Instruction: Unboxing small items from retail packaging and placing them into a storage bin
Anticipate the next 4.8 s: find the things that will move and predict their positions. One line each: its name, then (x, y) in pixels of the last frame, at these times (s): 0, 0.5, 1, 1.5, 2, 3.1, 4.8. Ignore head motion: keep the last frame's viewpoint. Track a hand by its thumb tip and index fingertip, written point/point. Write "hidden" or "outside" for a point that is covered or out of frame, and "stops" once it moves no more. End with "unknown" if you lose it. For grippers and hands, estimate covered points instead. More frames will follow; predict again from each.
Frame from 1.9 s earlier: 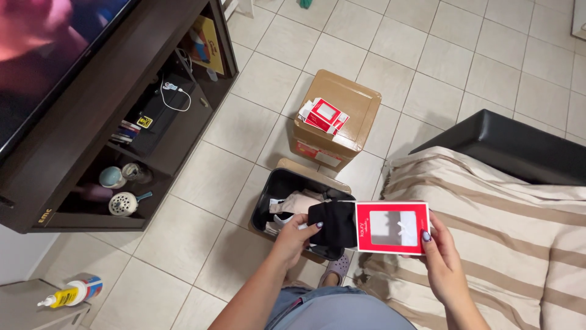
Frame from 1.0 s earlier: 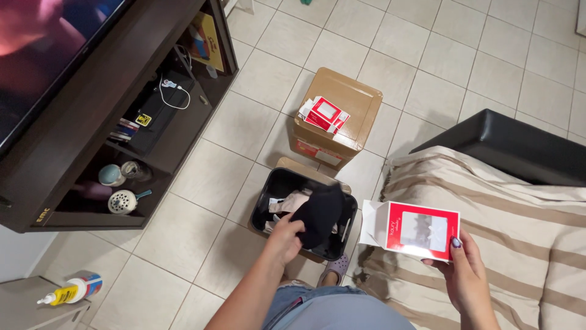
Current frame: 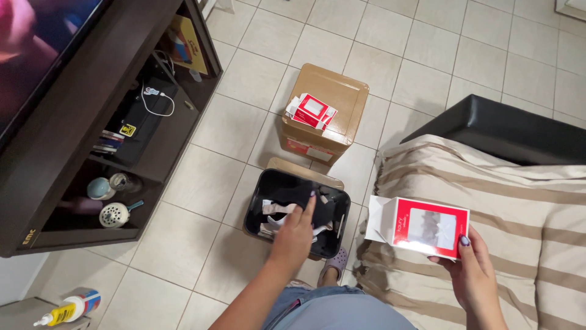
red and white retail box with window: (427, 228) (434, 231) (380, 226) (365, 228) (367, 229) (365, 226) outside
black garment: (307, 202) (287, 209) (287, 209) (287, 209) (287, 209) (287, 209) hidden
white garment: (432, 229) (438, 231) (376, 231) (359, 238) (360, 237) (359, 231) hidden
left hand: (305, 226)/(314, 198) (268, 263)/(281, 239) (326, 246)/(334, 240) (333, 245)/(332, 237) (334, 244)/(339, 232) (326, 231)/(329, 230) outside/(447, 318)
right hand: (462, 240)/(459, 224) (471, 242)/(466, 224) (412, 242)/(416, 213) (391, 253)/(392, 226) (391, 252)/(393, 227) (400, 234)/(402, 211) outside

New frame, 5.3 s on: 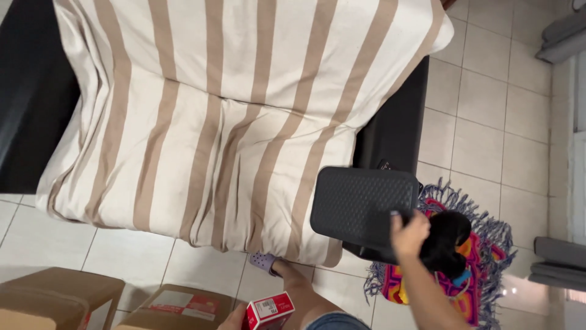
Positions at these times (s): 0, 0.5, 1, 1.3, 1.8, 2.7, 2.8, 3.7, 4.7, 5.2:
red and white retail box with window: (269, 312) (281, 300) (346, 250) (345, 257) (350, 258) (314, 260) (280, 259) outside outside outside
white garment: hidden hidden (294, 238) (290, 251) (299, 250) hidden hidden outside outside outside
dark gray textured bin lid: (363, 206) (341, 196) (333, 184) (337, 190) (339, 190) (361, 205) (363, 205) hidden hidden hidden
left hand: (267, 326)/(254, 308) (272, 307)/(264, 283) (336, 260)/(341, 240) (337, 255)/(343, 248) (340, 257)/(347, 249) (315, 275)/(306, 251) (275, 274)/(267, 248) outside outside outside
right hand: (396, 214)/(415, 210) (348, 212)/(356, 203) (360, 192)/(352, 193) (363, 193)/(375, 187) (367, 191)/(378, 187) (396, 228)/(411, 213) (398, 226)/(413, 217) outside outside outside

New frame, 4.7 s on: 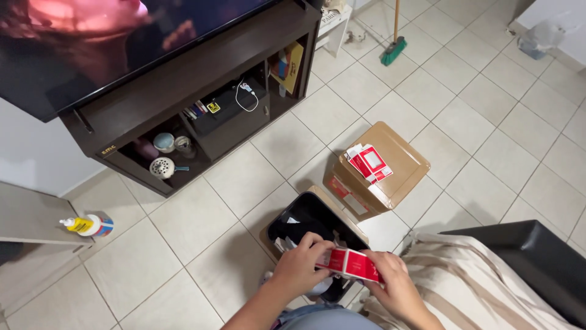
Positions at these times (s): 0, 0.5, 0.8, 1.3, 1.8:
red and white retail box with window: (350, 264) (352, 260) (358, 253) (369, 263) (372, 248)
white garment: (320, 286) (321, 289) (323, 285) (326, 278) (329, 271)
left hand: (331, 272)/(332, 247) (328, 274)/(325, 254) (341, 268)/(325, 263) (326, 282)/(342, 272) (340, 250)/(329, 218)
right hand: (364, 280)/(363, 254) (368, 273)/(363, 247) (380, 266)/(371, 243) (391, 271)/(386, 249) (391, 261)/(392, 249)

